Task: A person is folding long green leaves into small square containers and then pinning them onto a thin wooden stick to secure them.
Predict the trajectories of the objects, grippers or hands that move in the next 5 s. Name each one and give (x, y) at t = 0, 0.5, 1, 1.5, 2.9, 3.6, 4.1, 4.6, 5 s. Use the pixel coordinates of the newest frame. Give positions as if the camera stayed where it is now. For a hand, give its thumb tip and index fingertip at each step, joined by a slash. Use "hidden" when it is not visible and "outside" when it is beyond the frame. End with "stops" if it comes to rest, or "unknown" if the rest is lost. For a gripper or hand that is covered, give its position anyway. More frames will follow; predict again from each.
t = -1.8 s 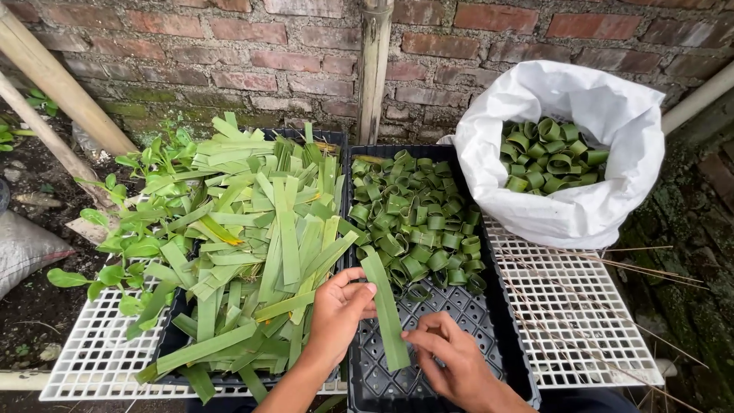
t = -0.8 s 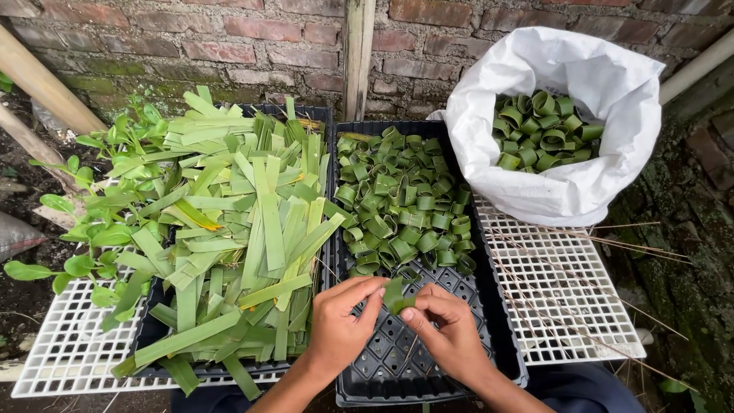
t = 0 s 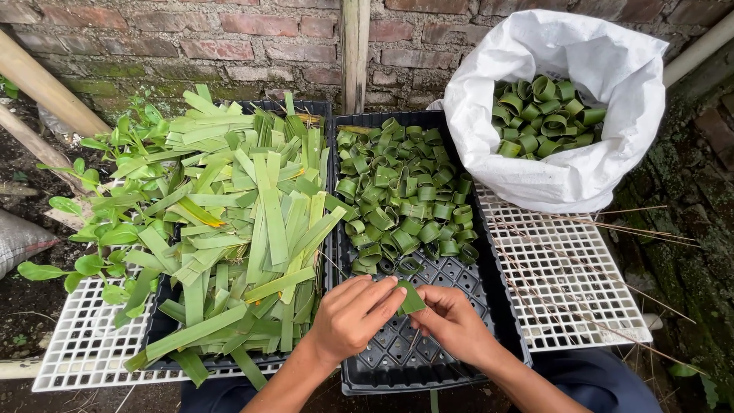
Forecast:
green leaf strip: (409, 298) (410, 290) (410, 286) (408, 281) (406, 281) (390, 279) (385, 280) (394, 284) (397, 289)
right hand: (407, 307)/(411, 322) (415, 303)/(408, 312) (418, 298)/(403, 295) (416, 295)/(402, 287) (408, 300)/(404, 297) (403, 313)/(403, 283) (423, 338)/(420, 340) (418, 300)/(414, 296) (418, 308)/(417, 300)

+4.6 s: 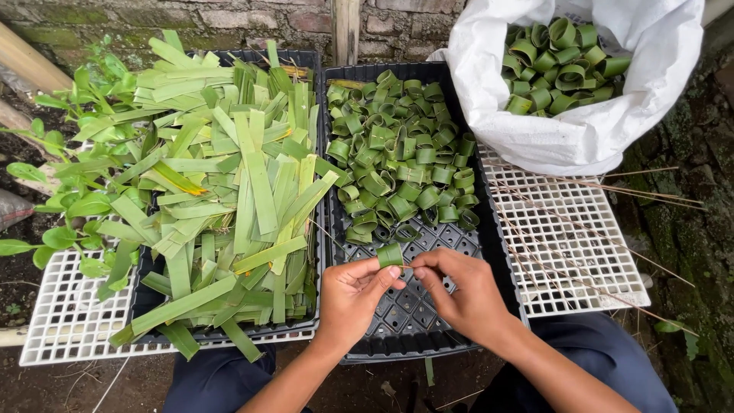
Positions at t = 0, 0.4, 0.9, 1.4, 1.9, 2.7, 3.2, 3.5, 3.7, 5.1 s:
green leaf strip: (390, 255) (394, 260) (401, 271) (404, 264) (405, 265) (412, 262) (409, 275) (409, 273) (405, 273) (402, 266)
thin wooden stick: (409, 267) (412, 273) (414, 283) (417, 275) hidden hidden hidden hidden (432, 275) (420, 273)
left hand: (400, 273)/(401, 258) (404, 276)/(407, 265) (402, 280)/(407, 283) (409, 282)/(408, 259) (411, 284)/(411, 263) (407, 279)/(411, 273) (406, 287)/(408, 291) (407, 285)/(411, 286) stops
right hand: (415, 271)/(412, 267) (416, 279)/(415, 271) (417, 286)/(420, 288) (417, 277)/(417, 275) (414, 278)/(411, 278) (414, 277)/(415, 280) (410, 286)/(422, 295) (412, 285)/(418, 288) (418, 281)/(424, 284) (416, 277)/(417, 275)

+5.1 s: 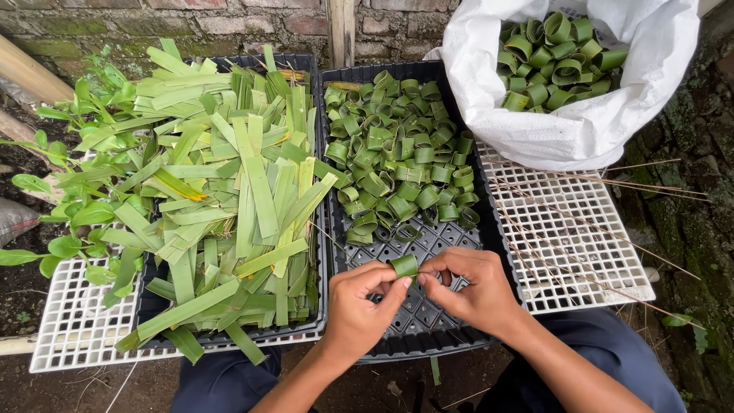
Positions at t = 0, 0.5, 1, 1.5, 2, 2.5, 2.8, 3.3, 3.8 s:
green leaf strip: (404, 266) (408, 267) (403, 269) (395, 264) (429, 309) hidden hidden hidden hidden
green leaf strip: (256, 179) (256, 179) (256, 179) (256, 179) (256, 179) (252, 172) (251, 173) (399, 264) (391, 283)
left hand: (408, 282)/(409, 283) (409, 280)/(414, 281) (405, 282)/(412, 281) (397, 272)/(400, 276) (395, 311)/(396, 309) (264, 206)/(251, 206) (263, 194)/(260, 195) (393, 274)/(393, 265) (381, 262)/(379, 249)
right hand: (417, 277)/(419, 275) (419, 277)/(421, 290) (414, 279)/(413, 278) (429, 261)/(426, 271) (428, 303)/(433, 306) (418, 272)/(416, 281) (408, 274)/(406, 252) (414, 282)/(404, 281) (405, 304)/(387, 301)

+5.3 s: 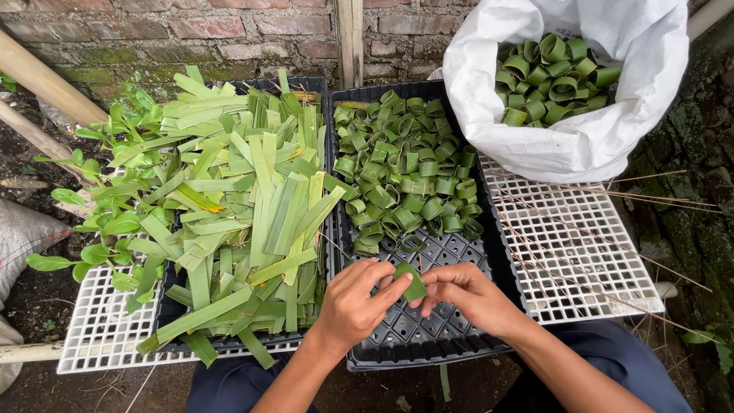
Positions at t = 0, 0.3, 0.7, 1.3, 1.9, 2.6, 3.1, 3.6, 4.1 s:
green leaf strip: (411, 282) (411, 283) (415, 272) (410, 264) (411, 266) (409, 263) (411, 265) (380, 258) (370, 259)
left hand: (400, 279)/(407, 274) (407, 283)/(407, 278) (408, 289)/(414, 286) (407, 284)/(411, 281) (404, 281)/(411, 280) (404, 280)/(405, 272) (418, 286)/(419, 266) (386, 268)/(388, 260) (386, 271)/(391, 263)
right hand: (430, 290)/(406, 295) (417, 294)/(410, 305) (421, 283)/(412, 292) (418, 282)/(412, 265) (419, 285)/(410, 269) (414, 281)/(410, 277) (421, 281)/(414, 277) (427, 277)/(424, 276) (419, 274)/(414, 260)

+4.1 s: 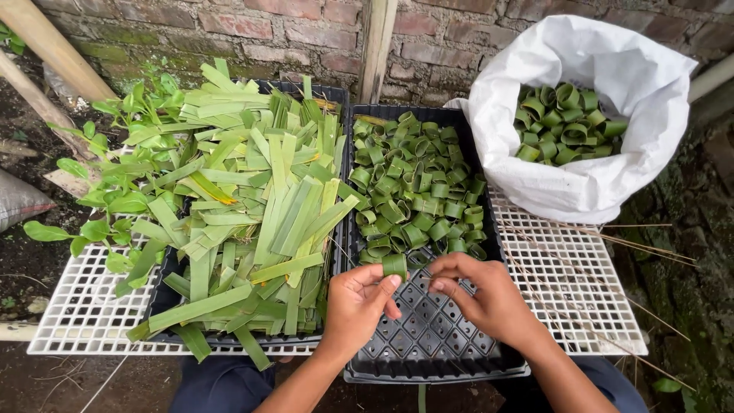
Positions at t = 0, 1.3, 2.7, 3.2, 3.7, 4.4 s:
green leaf strip: (395, 266) (396, 270) (401, 275) (398, 276) (401, 285) (404, 286)
thin wooden stick: (425, 271) (437, 286) (441, 281) (418, 288) (414, 299) (409, 295)
left hand: (400, 281)/(405, 273) (401, 287)/(400, 270) (407, 290)/(410, 277) (404, 293)/(406, 277) (407, 301)/(411, 288) (398, 292)/(409, 288)
right hand: (433, 287)/(429, 273) (453, 274)/(447, 283) (448, 281)/(445, 284) (421, 295)/(417, 295) (419, 303)/(420, 307) (414, 300)/(416, 310)

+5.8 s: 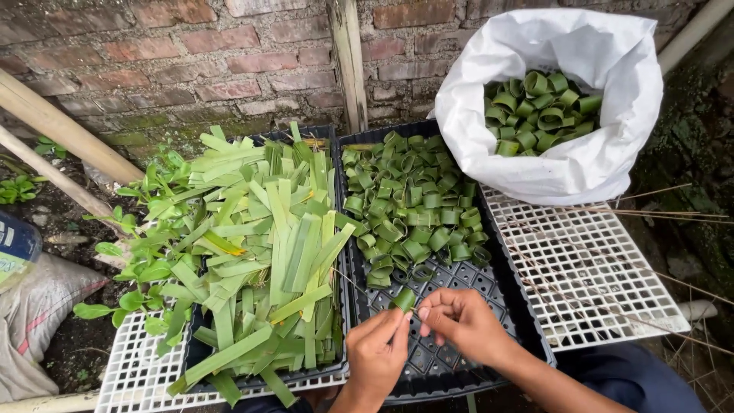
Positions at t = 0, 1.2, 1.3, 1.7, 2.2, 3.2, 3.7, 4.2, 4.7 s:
left hand: (408, 312)/(407, 321) (403, 308)/(406, 295) (405, 309)/(407, 296) (410, 312)/(408, 293) (409, 311)/(406, 292) (412, 313)/(412, 293) stops
right hand: (419, 314)/(417, 321) (425, 314)/(423, 312) (425, 313)/(425, 310) (425, 313)/(426, 310) (424, 313)/(426, 312) (429, 317)/(429, 320) (429, 317)/(433, 325) stops

